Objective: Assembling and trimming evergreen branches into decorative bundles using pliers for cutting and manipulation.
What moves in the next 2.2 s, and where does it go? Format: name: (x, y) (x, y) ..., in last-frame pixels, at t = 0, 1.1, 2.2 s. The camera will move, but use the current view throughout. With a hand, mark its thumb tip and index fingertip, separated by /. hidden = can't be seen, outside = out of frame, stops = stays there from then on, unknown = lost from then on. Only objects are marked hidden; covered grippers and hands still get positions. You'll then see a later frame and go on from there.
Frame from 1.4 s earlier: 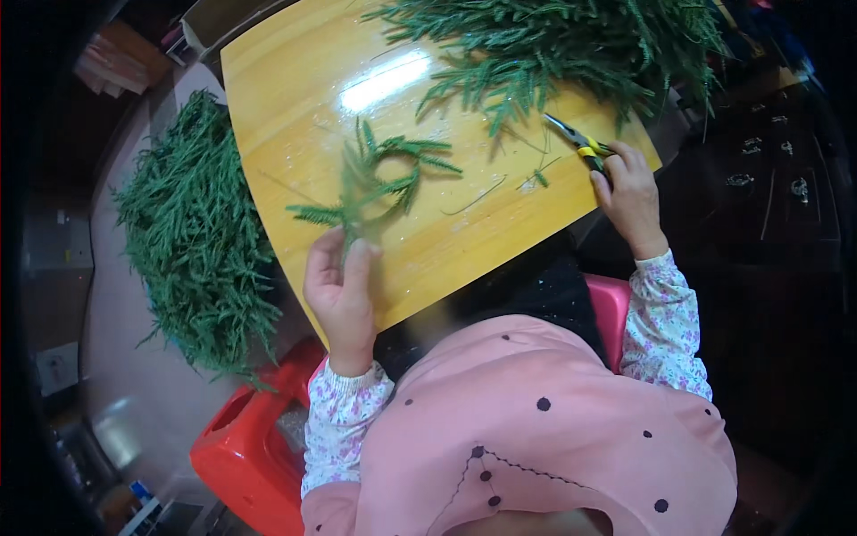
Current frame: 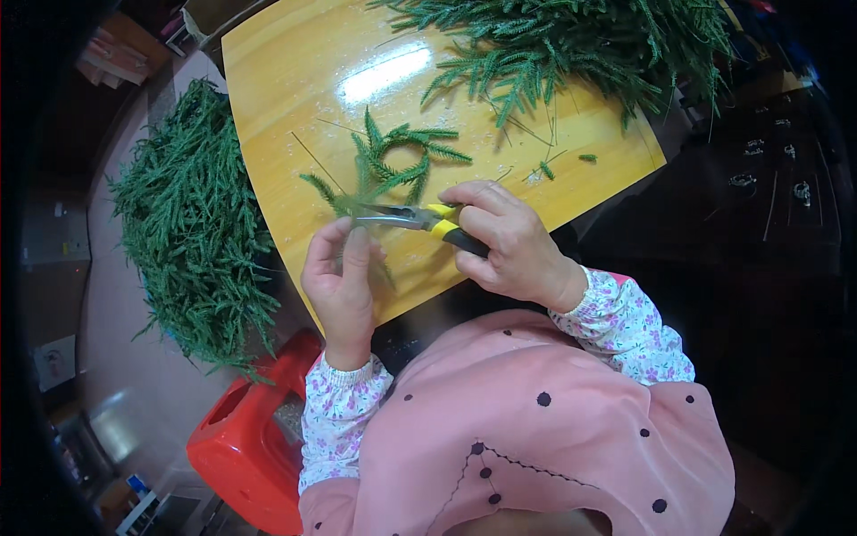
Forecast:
yellow and black pliers: (428, 220) (460, 206) (629, 106)
green evergreen sprig: (354, 209) (420, 173) (451, 151)
left hand: (361, 234)/(355, 221) (434, 225)/(429, 217) (442, 190)/(442, 184)
right hand: (466, 245)/(471, 231) (486, 231)/(491, 201) (606, 128)/(591, 113)

